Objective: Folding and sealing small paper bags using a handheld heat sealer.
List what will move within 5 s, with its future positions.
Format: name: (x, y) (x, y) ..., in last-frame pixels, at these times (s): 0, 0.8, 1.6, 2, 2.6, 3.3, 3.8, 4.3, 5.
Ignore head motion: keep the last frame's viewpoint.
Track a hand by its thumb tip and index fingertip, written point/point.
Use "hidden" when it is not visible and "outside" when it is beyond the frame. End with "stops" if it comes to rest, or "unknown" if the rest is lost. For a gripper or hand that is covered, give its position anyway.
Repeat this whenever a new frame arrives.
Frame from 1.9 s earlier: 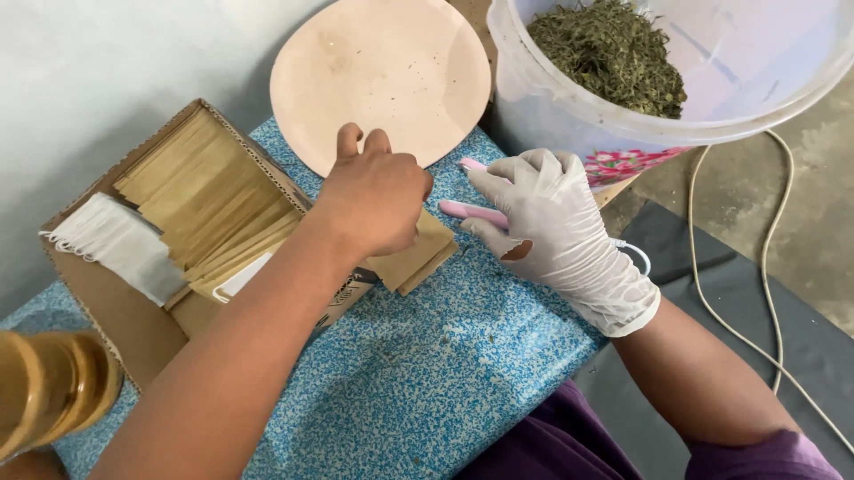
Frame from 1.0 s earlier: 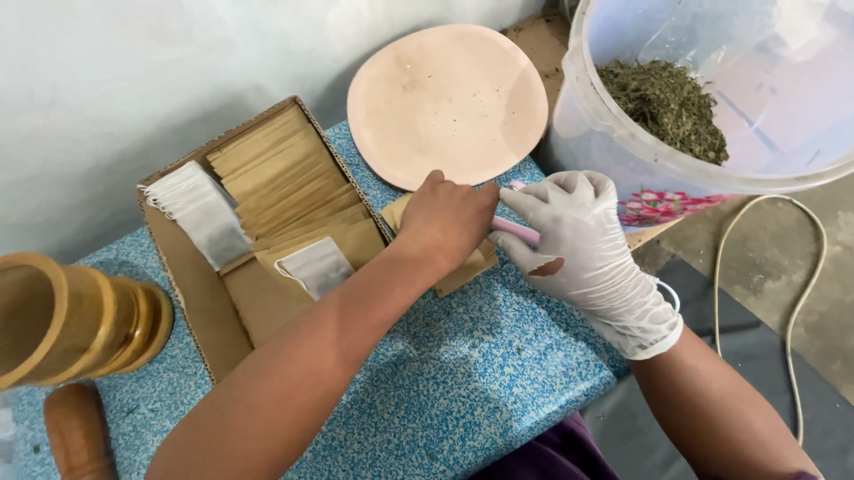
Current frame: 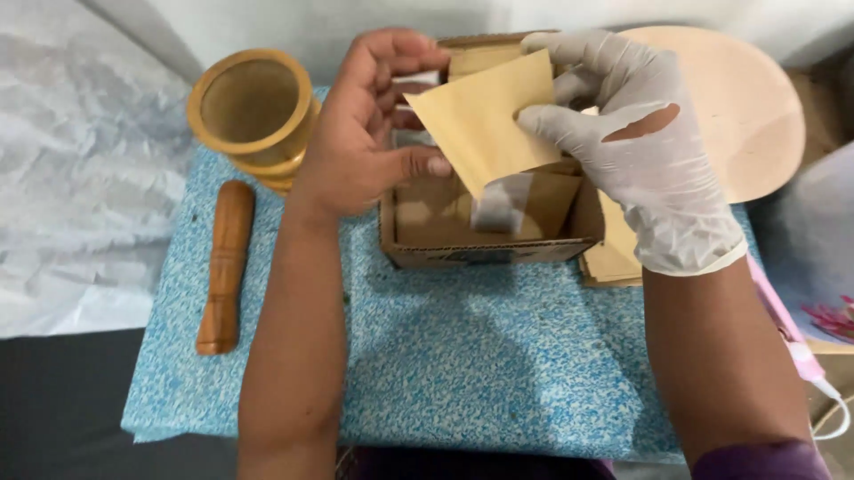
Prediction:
brown paper bag: (486, 120) (482, 104) (492, 121) (484, 121) (477, 140) (480, 135) (468, 140) stops
left hand: (455, 171)/(427, 58) (452, 121)/(438, 84) (510, 180)/(508, 60) (506, 184)/(490, 90) (491, 199)/(496, 99) (495, 203)/(473, 107) (494, 196)/(484, 79) (492, 203)/(496, 99) (487, 207)/(484, 103)
right hand: (531, 118)/(527, 48) (536, 104)/(539, 35) (495, 121)/(492, 64) (494, 130)/(496, 68) (517, 128)/(504, 68) (507, 115)/(494, 81) (505, 97)/(476, 64) (497, 120)/(514, 50) (497, 118)/(494, 69)

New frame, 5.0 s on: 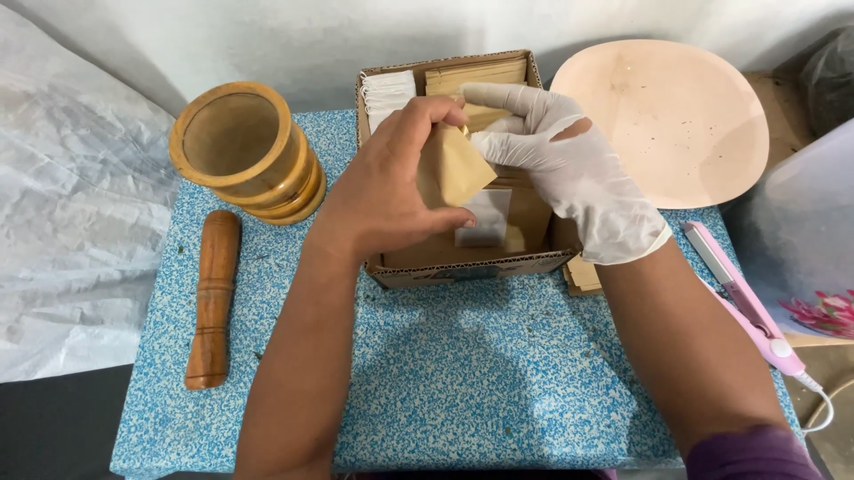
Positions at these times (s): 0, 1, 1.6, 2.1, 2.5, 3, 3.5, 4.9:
brown paper bag: (452, 165) (459, 149) (462, 152) (461, 158) (455, 173) (446, 163) (449, 174) (440, 163)
left hand: (470, 225)/(459, 127) (459, 210)/(453, 105) (450, 208)/(447, 114) (452, 214)/(447, 116) (459, 226)/(453, 124) (453, 237)/(442, 112) (468, 238)/(453, 128) (467, 227)/(439, 111)
right hand: (473, 139)/(469, 91) (509, 145)/(491, 73) (513, 152)/(478, 95) (516, 158)/(474, 98) (498, 162)/(459, 109) (486, 143)/(474, 85) (483, 143)/(474, 92) (500, 110)/(494, 87)

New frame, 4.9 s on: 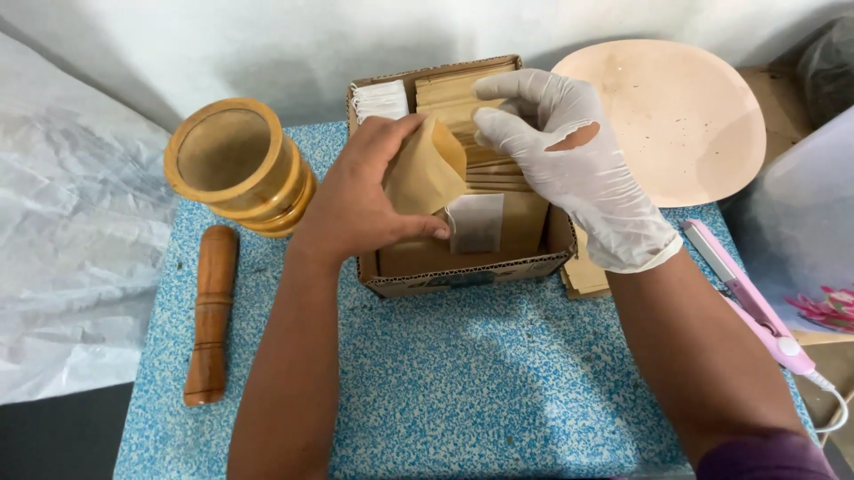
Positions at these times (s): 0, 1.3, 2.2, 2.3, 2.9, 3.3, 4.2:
white filled tea bag with string: (475, 223) (480, 235) (483, 195) (482, 195) (484, 156) (493, 109) (474, 128)
right hand: (482, 114)/(476, 92) (480, 204)/(484, 163) (474, 182)/(488, 156) (474, 178)/(489, 156) (491, 134)/(508, 142) (529, 101)/(498, 90) (475, 130)/(483, 104)

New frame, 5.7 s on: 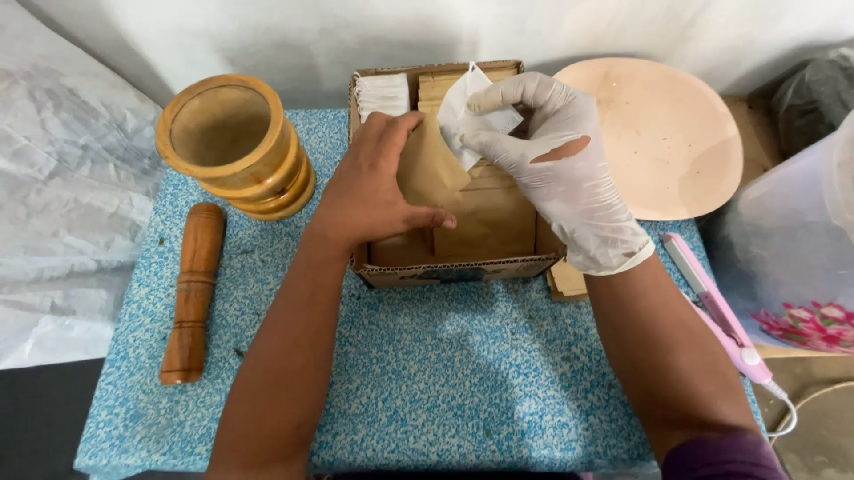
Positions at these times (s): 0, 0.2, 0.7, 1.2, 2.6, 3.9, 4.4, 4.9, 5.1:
white filled tea bag with string: (472, 117) (467, 121) (464, 130) (461, 130) (459, 135) (461, 121) (453, 128) (461, 139) (454, 142)
right hand: (463, 132)/(478, 110) (451, 138)/(467, 122) (462, 142)/(460, 126) (465, 150)/(451, 124) (464, 144)/(452, 125) (455, 149)/(447, 129) (451, 143)/(446, 125) (465, 128)/(466, 94) (457, 145)/(458, 102)

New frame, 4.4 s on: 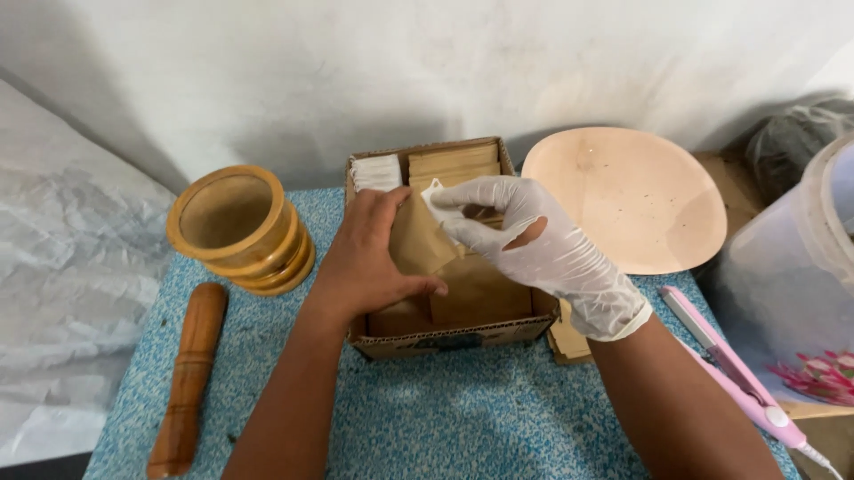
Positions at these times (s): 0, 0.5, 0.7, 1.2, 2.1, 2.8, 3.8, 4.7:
brown paper bag: (420, 236) (423, 238) (421, 236) (422, 234) (425, 231) (421, 227) (426, 220) (434, 222)
white filled tea bag with string: (438, 204) (447, 212) (441, 216) (445, 211) (445, 209) (444, 215) (461, 204) (472, 204)
left hand: (448, 298)/(408, 194) (443, 290)/(413, 194) (446, 290)/(412, 192) (444, 286)/(412, 191) (450, 280)/(415, 185) (444, 263)/(427, 190) (439, 262)/(414, 177) (444, 267)/(421, 187)
right hand: (436, 218)/(431, 201) (449, 202)/(448, 173) (444, 218)/(442, 180) (450, 208)/(458, 166) (436, 195)/(454, 166) (443, 228)/(442, 173) (438, 225)/(443, 148) (441, 230)/(450, 144)

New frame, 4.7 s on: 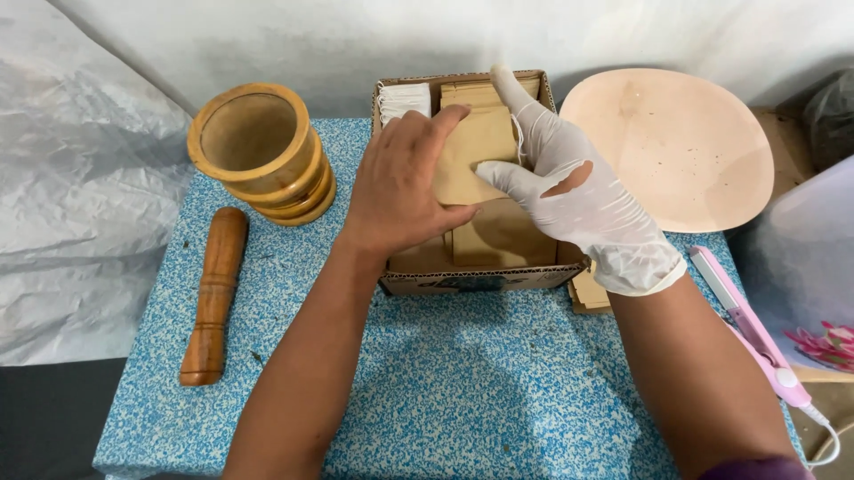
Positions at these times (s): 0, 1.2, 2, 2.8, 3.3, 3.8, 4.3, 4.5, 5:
brown paper bag: (474, 156) (465, 148) (458, 153) (462, 157) (458, 157) (454, 152) stops
white filled tea bag with string: (518, 139) (502, 121) (474, 138) (478, 136) hidden hidden hidden hidden hidden
left hand: (476, 207)/(463, 116) (483, 203)/(446, 105) (489, 208)/(442, 95) (494, 209)/(440, 97) (489, 205)/(438, 101) (481, 198)/(430, 93) (486, 197)/(431, 91) stops
right hand: (482, 164)/(501, 68) (489, 144)/(533, 49) (478, 153)/(498, 69) (500, 138)/(511, 55) (520, 168)/(484, 67) (478, 176)/(470, 80) (478, 167)/(495, 60) (479, 162)/(498, 58) (479, 161)/(488, 71)

